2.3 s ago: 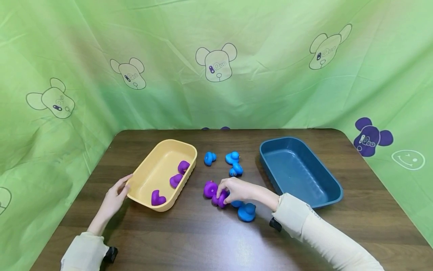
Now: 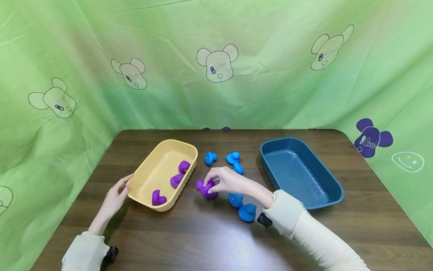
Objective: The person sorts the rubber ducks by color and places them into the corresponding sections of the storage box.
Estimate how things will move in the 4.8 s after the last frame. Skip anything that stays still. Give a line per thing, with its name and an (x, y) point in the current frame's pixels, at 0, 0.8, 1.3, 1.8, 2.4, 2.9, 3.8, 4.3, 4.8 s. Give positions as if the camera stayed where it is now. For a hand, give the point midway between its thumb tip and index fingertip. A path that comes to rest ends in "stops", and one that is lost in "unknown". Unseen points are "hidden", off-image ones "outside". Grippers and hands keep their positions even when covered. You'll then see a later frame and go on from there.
purple rubber duck: (206, 189) (192, 181) (181, 182) (172, 183) (167, 183) (166, 182) (168, 192) stops
right hand: (218, 189) (204, 184) (194, 184) (183, 185) (178, 184) (176, 183) (178, 184) (184, 185) (194, 182)

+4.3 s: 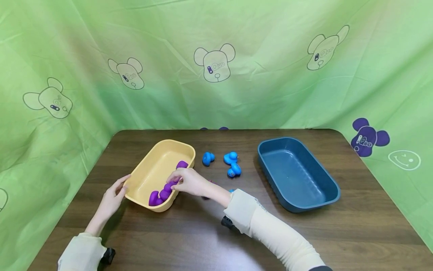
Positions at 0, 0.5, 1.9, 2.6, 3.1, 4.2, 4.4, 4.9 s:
purple rubber duck: (205, 197) (205, 197) (205, 197) (207, 191) (207, 191) (207, 190) (206, 188) (204, 183)
right hand: (181, 185) (191, 182) (214, 183) (217, 186) (216, 188) (218, 186) (218, 185) (215, 180)

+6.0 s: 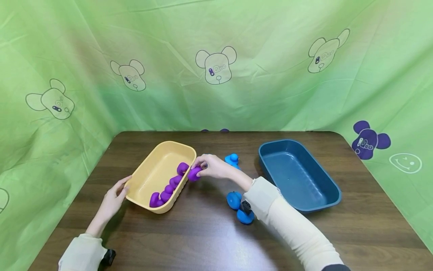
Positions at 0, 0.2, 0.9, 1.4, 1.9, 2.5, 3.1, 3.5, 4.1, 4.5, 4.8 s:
purple rubber duck: (195, 174) (192, 171) (185, 162) (184, 158) stops
left hand: (141, 181) (142, 181) (141, 182) (141, 182) (141, 182) (142, 181) (141, 182) (142, 181) (148, 172) (167, 167) (185, 164)
right hand: (205, 172) (203, 169) (196, 160) (195, 156) (196, 154) (199, 152) (206, 152) (212, 153) (233, 155) (258, 153) (277, 153)

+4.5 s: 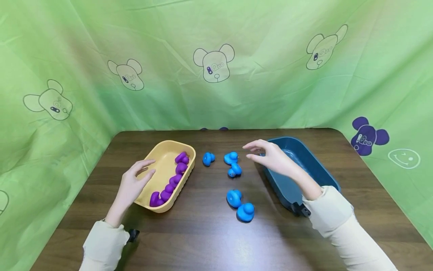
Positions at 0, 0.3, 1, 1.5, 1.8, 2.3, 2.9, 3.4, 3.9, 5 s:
blue rubber duck: (246, 212) (246, 212) (246, 212) (246, 212) (246, 212) (246, 212) (246, 212) (249, 215) (250, 215) (260, 200)
left hand: (166, 166) (184, 163) (226, 173) (248, 186) (255, 194) (262, 203) (265, 207) (266, 213) (267, 212) (276, 197)
right hand: (257, 152) (276, 151) (317, 156) (339, 164) (342, 169) (342, 175) (340, 178) stops

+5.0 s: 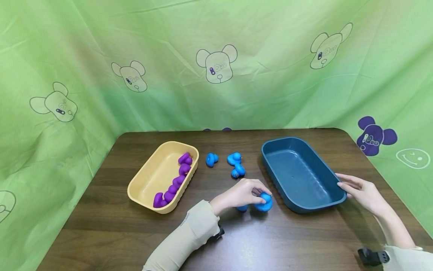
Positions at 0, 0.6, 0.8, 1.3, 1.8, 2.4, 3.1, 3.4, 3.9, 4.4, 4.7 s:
blue rubber duck: (264, 202) (274, 195) (279, 193) (287, 190) (295, 191) (300, 193) (303, 195) (303, 188) (284, 174) stops
left hand: (280, 198) (290, 190) (294, 188) (303, 186) (311, 187) (318, 189) (321, 191) (319, 189) (307, 191) (291, 192) (281, 192)

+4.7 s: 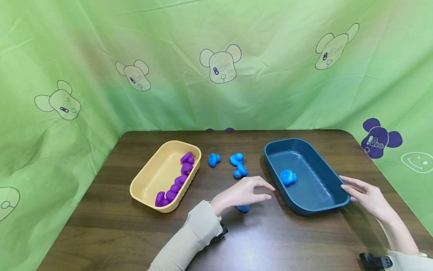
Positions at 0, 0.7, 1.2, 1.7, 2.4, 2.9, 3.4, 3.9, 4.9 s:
blue rubber duck: (243, 207) (243, 207) (243, 207) (242, 201) (242, 202) (243, 204) (246, 200) (251, 197) (271, 194)
left hand: (284, 194) (266, 196) (260, 198) (258, 197) (257, 200) (256, 202) (259, 200) (264, 196) (283, 192)

